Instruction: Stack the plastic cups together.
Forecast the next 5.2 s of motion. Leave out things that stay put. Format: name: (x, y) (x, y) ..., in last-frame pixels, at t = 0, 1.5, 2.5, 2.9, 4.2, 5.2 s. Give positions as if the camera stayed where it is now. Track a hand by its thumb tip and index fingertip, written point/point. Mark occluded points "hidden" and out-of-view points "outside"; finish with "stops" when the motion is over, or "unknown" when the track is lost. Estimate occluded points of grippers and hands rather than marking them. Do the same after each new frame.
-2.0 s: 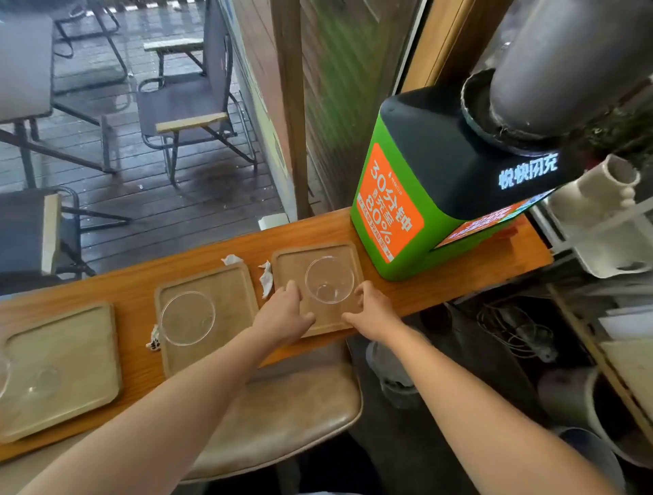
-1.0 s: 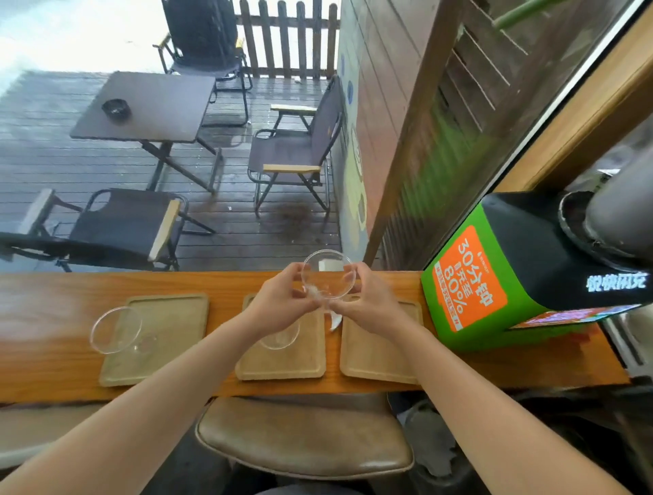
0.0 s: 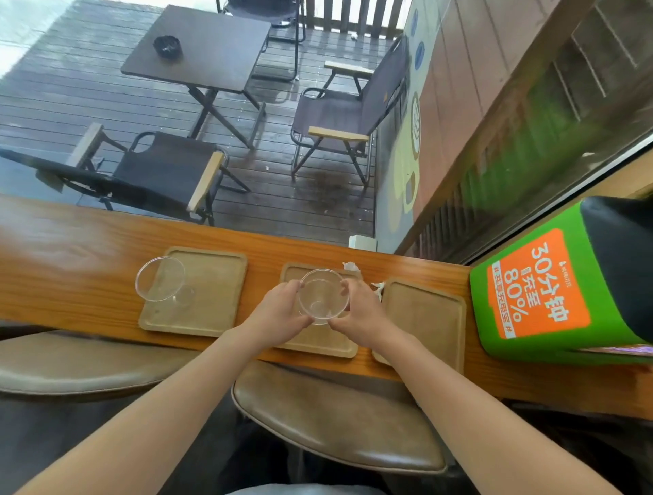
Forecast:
clear plastic cup: (166, 284) (166, 284) (166, 284) (171, 279) (331, 263) (319, 296)
left hand: (317, 315)/(307, 281) (240, 304)/(233, 302) (144, 302)/(141, 286) (157, 299)/(166, 262) (320, 289)/(324, 251) (314, 316)/(316, 275)
right hand: (323, 318)/(332, 286) (265, 283)/(269, 270) (168, 304)/(201, 267) (163, 299)/(189, 264) (316, 289)/(348, 253) (307, 317)/(333, 284)

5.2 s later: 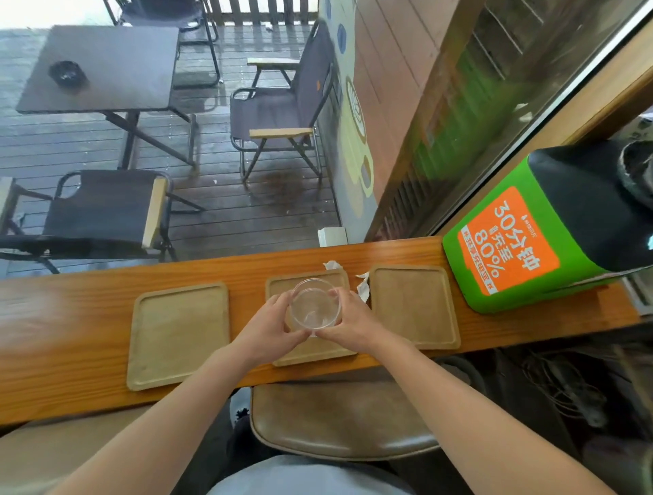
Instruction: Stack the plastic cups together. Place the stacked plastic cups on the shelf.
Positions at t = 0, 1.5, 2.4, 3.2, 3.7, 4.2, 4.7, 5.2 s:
clear plastic cup: (313, 308) (313, 308) (337, 287) (591, 488) outside outside outside outside
clear plastic cup: (313, 311) (313, 311) (336, 297) (574, 494) outside outside outside outside
clear plastic cup: (313, 305) (311, 311) (338, 280) (604, 477) outside outside outside outside
left hand: (314, 327)/(304, 286) (293, 342)/(287, 299) (340, 315)/(328, 286) outside/(582, 454) outside outside outside outside
right hand: (307, 330)/(323, 290) (327, 347)/(339, 296) (325, 317)/(345, 277) outside/(609, 476) outside outside outside outside

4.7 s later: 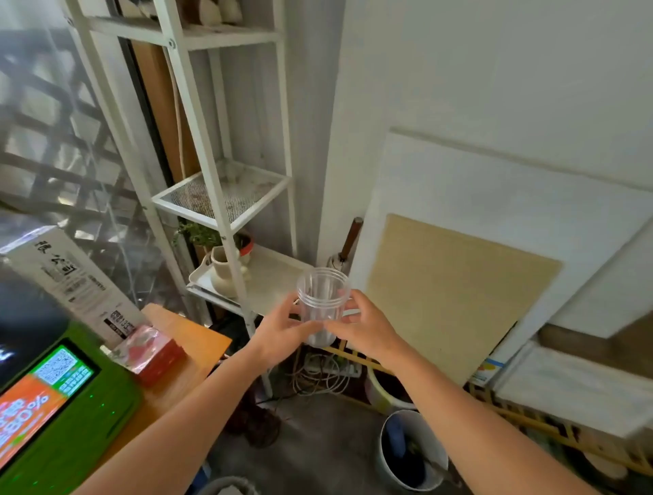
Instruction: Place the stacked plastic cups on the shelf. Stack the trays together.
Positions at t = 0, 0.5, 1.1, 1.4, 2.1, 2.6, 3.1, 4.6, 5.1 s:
clear plastic cup: (322, 303) (303, 252) (296, 252) (283, 264) (281, 271) (282, 272) (282, 272) hidden hidden
clear plastic cup: (321, 312) (304, 260) (295, 257) (282, 268) (281, 276) (282, 277) (282, 277) hidden hidden
clear plastic cup: (322, 295) (302, 247) (294, 253) (282, 264) (280, 272) (282, 269) (282, 269) hidden hidden
left hand: (324, 323)/(313, 292) (305, 265)/(292, 252) (301, 268)/(286, 253) (286, 279)/(271, 266) (283, 286)/(267, 273) (282, 285)/(271, 284) (251, 337)/(242, 339) outside outside
right hand: (320, 321)/(331, 293) (300, 266)/(308, 247) (300, 266)/(301, 251) (292, 274)/(289, 260) (290, 282)/(288, 268) (295, 278)/(297, 272) (271, 316)/(271, 316) outside outside

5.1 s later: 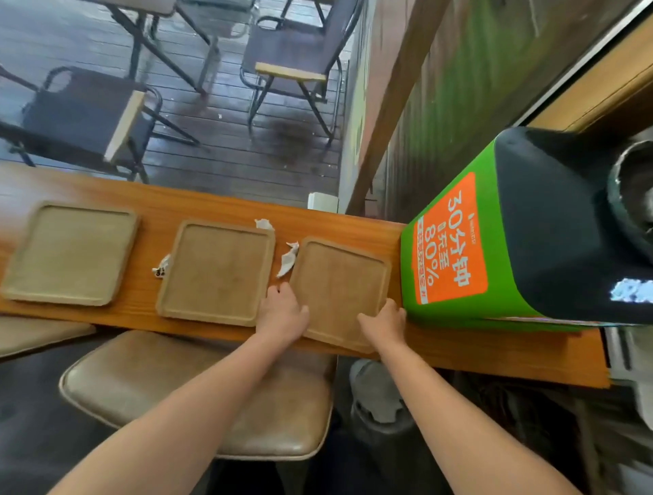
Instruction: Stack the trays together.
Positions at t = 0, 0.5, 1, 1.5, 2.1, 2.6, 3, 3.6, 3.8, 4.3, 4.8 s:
square wooden tray: (338, 294) (333, 297) (266, 272) (223, 270) (220, 270) (219, 271) (221, 271) (220, 271) (217, 272) (224, 271) (224, 271)
left hand: (307, 302)/(291, 292) (302, 291)/(286, 283) (226, 273)/(210, 265) (187, 270)/(172, 260) (179, 277)/(168, 269) (171, 277)/(166, 266) (172, 283)/(163, 263) (165, 289)/(162, 269) (166, 280)/(163, 264) (98, 265)/(106, 256) outside/(2, 257)
right hand: (358, 314)/(386, 302) (364, 311)/(370, 315) (299, 282)/(314, 284) (253, 280)/(268, 279) (242, 276)/(274, 278) (241, 277)/(275, 277) (242, 280)/(270, 279) (245, 286)/(267, 283) (247, 282)/(271, 276) (164, 254)/(162, 261) (66, 258)/(97, 248)

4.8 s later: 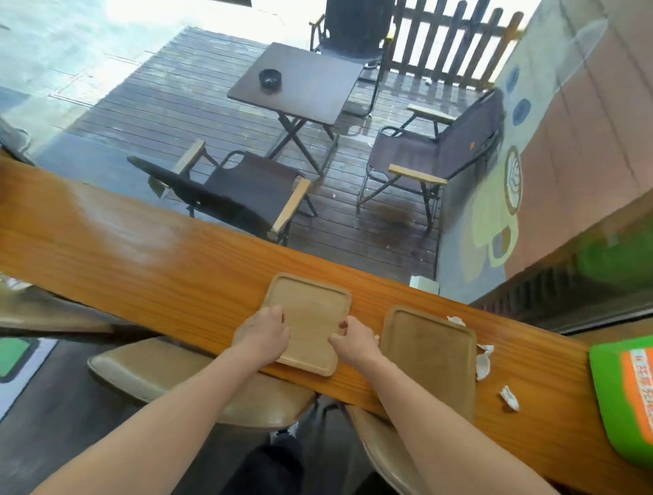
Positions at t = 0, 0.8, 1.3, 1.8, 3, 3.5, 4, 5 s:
pale square wooden tray: (303, 322) (300, 321) (301, 328) (395, 344) (431, 362) stops
left hand: (285, 322)/(283, 323) (274, 316)/(261, 302) (282, 314)/(255, 306) (377, 325)/(352, 316) (403, 352)/(388, 345) (396, 355)/(384, 346) (400, 355)/(385, 345) (397, 351)/(382, 350)
right hand: (331, 333)/(339, 325) (320, 336)/(351, 327) (319, 338)/(353, 340) (413, 361)/(445, 363) (458, 373)/(476, 368) (453, 366)/(475, 367) (459, 367)/(468, 367) (465, 373)/(466, 366)

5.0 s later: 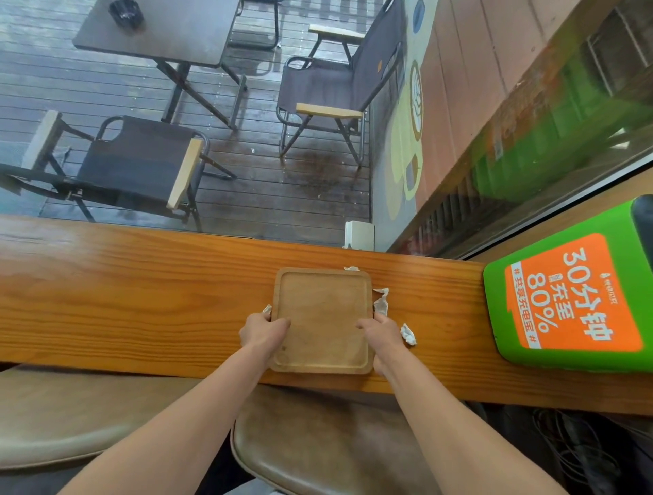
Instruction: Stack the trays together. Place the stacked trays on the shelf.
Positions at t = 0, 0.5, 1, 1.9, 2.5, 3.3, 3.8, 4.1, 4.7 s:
square wooden tray: hidden hidden hidden (394, 307) outside outside outside outside outside
square wooden tray: hidden hidden hidden (367, 395) outside outside outside outside outside
pale square wooden tray: (322, 320) (320, 331) (327, 319) (418, 324) outside outside outside outside outside
left hand: (288, 319)/(276, 320) (288, 327)/(274, 323) (288, 321)/(287, 316) (375, 273)/(367, 283) outside outside outside outside outside
right hand: (358, 324)/(365, 314) (347, 328)/(362, 322) (358, 316)/(376, 308) (493, 364)/(480, 360) outside outside outside outside outside

